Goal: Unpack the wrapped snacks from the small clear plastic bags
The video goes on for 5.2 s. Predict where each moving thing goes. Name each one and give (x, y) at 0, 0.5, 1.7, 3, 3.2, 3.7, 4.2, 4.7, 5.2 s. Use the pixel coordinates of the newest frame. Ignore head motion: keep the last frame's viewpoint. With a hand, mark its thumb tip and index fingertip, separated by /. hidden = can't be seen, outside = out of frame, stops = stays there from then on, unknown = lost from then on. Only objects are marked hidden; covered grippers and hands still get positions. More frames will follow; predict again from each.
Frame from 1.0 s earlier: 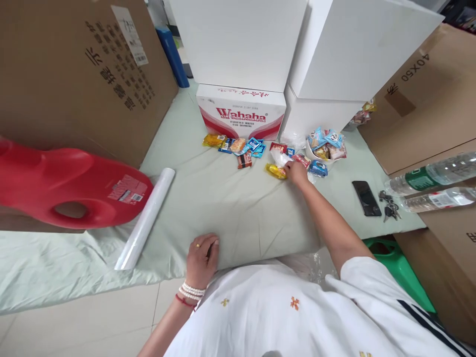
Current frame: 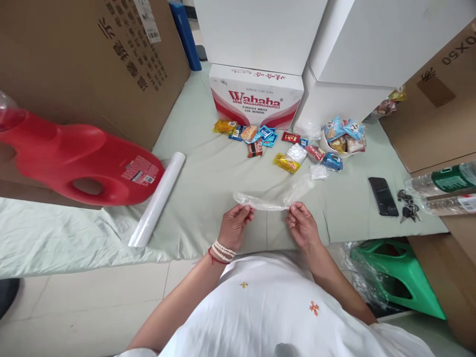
clear plastic wrap sheet: (269, 202) (255, 212) (248, 219) (262, 213) (253, 210) (254, 206) (263, 209) stops
orange and black snack packet: (255, 149) (255, 149) (255, 149) (255, 149) (255, 149) (255, 149) (255, 149) (255, 148) (261, 192)
left hand: (252, 206)/(251, 210) (249, 215)/(253, 218) (214, 188)/(234, 190) (252, 210)/(253, 209) (253, 213)/(251, 208) (223, 203)/(220, 199) (235, 208)/(240, 197) (239, 219)/(240, 198) (238, 219)/(240, 199)
right hand: (291, 207)/(293, 208) (265, 222)/(265, 213) (257, 224)/(250, 233) (294, 216)/(288, 213) (253, 223)/(255, 222) (288, 203)/(291, 206) (296, 208)/(298, 213) (251, 154)/(265, 149) (262, 200)/(254, 186)

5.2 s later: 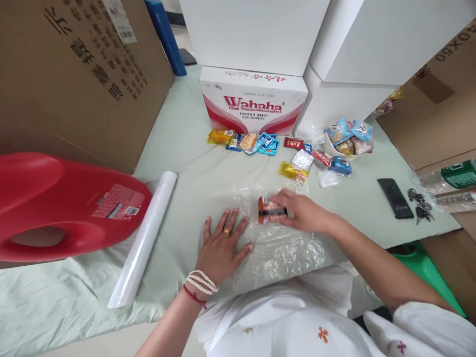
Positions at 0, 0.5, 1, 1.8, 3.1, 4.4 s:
clear plastic wrap sheet: (277, 233) (277, 233) (277, 233) (277, 233) (279, 225) (275, 214)
orange and black snack packet: (272, 209) (274, 232) (274, 232) (274, 232) (274, 232) (278, 226)
red and cream snack packet: (294, 144) (292, 143) (294, 162) (277, 229) (280, 231) (281, 225)
left hand: (249, 244)/(248, 219) (248, 244)/(247, 220) (248, 243)/(247, 220) (249, 243)/(247, 220) (241, 255)/(244, 255) (269, 236)/(279, 225)
right hand: (276, 220)/(265, 204) (295, 149)/(295, 143) (300, 161)/(294, 162) (283, 236)/(270, 213) (312, 259)/(304, 261) (273, 193)/(272, 181)

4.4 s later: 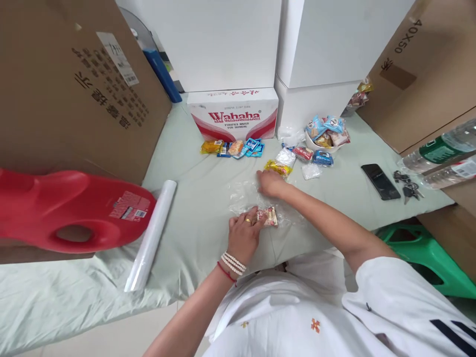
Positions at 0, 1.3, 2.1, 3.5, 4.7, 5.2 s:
clear plastic wrap sheet: (262, 206) (257, 217) (264, 213) (252, 212) (333, 159) (335, 158)
orange and black snack packet: (266, 217) (255, 220) hidden (252, 213) (333, 160) (335, 159)
red and cream snack packet: (267, 215) (255, 217) hidden (252, 211) (333, 158) (334, 157)
left hand: (257, 225)/(266, 216) (241, 215)/(247, 215) (256, 217)/(258, 220) (247, 214)/(246, 208) (232, 240)/(232, 240) (227, 248)/(229, 248)
right hand: (260, 188)/(258, 178) (263, 226)/(247, 229) (260, 232)/(246, 228) (256, 207)/(251, 207) (335, 155)/(333, 158) (317, 166)/(318, 165)

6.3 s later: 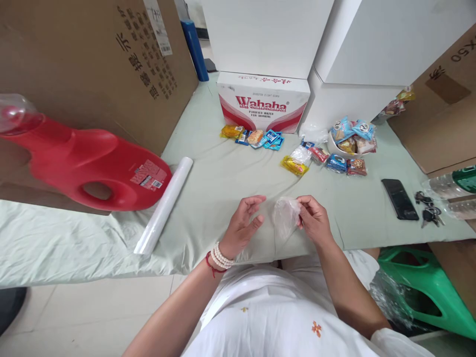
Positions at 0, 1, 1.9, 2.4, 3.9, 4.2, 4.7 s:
clear plastic wrap sheet: (286, 216) (273, 218) (275, 211) (283, 210) (267, 204) (269, 200) (269, 207)
left hand: (265, 216)/(266, 206) (258, 220)/(251, 216) (252, 204)/(255, 210) (269, 214)/(267, 220) (231, 180)/(227, 183) (247, 191)/(249, 181) (248, 201)/(250, 187)
right hand: (295, 206)/(293, 206) (300, 210)/(297, 211) (299, 222)/(287, 222) (301, 225)/(291, 227) (299, 192)/(295, 189) (296, 190)/(292, 187) (285, 135)/(291, 143)

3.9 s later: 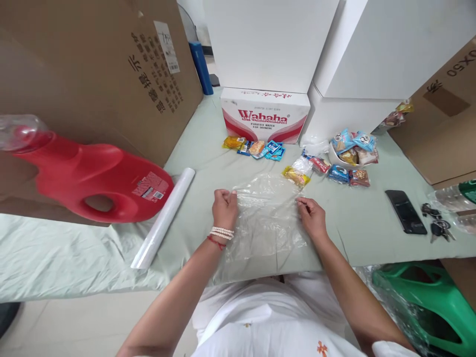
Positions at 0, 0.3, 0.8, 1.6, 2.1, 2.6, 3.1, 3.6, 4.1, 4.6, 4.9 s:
clear plastic wrap sheet: (268, 215) (269, 211) (270, 218) (270, 218) (270, 218) (270, 218) (270, 218) (267, 220) (263, 200) (268, 203) (270, 199)
light blue cracker packets: (274, 151) (274, 151) (274, 151) (278, 151) (270, 179) (258, 205) (266, 213) (267, 209) stops
left hand: (231, 191)/(227, 194) (248, 202)/(249, 192) (248, 213)/(251, 197) (248, 212)/(250, 198) (249, 212)/(251, 198) (249, 213)/(254, 199) (248, 211)/(251, 196) (240, 261)/(246, 243) (236, 197)/(236, 199) (257, 213)/(267, 206) (261, 212)/(269, 207)
right hand: (300, 203)/(296, 200) (297, 201)/(293, 197) (286, 145)/(291, 153) (282, 153)/(280, 148) (277, 180)/(269, 172) (259, 211)/(254, 200) (262, 221)/(260, 209) (292, 256)/(289, 246) (288, 200)/(290, 205) (287, 203)/(290, 206) (275, 183)/(274, 175)

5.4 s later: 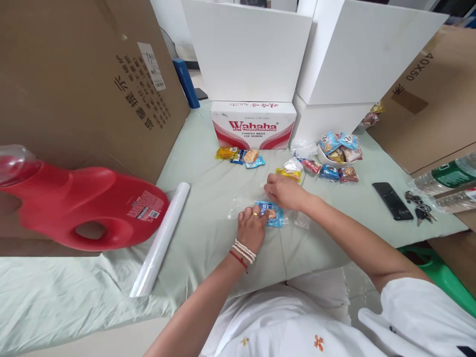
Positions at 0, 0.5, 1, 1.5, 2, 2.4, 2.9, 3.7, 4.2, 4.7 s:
clear plastic wrap sheet: (268, 208) (263, 211) (264, 212) (270, 213) (264, 209) (257, 209) (266, 206) (321, 187) stops
light blue cracker packets: (269, 213) (267, 211) (264, 212) (265, 212) (262, 210) (257, 209) (267, 206) (321, 187) stops
left hand: (262, 218)/(269, 212) (235, 210)/(243, 209) (243, 209)/(239, 212) (273, 229)/(277, 215) (272, 232)/(276, 221) (248, 218)/(246, 211) (280, 228)/(284, 222) (220, 261)/(224, 251) (215, 268)/(220, 256) (215, 269)/(220, 258)
right hand: (267, 195)/(268, 194) (271, 226)/(255, 215) (270, 234)/(259, 213) (287, 214)/(283, 212) (274, 200)/(275, 201) (261, 199)/(258, 200) (275, 206)/(272, 208) (340, 178)/(339, 178) (291, 159)/(300, 153) (302, 151)/(304, 145)

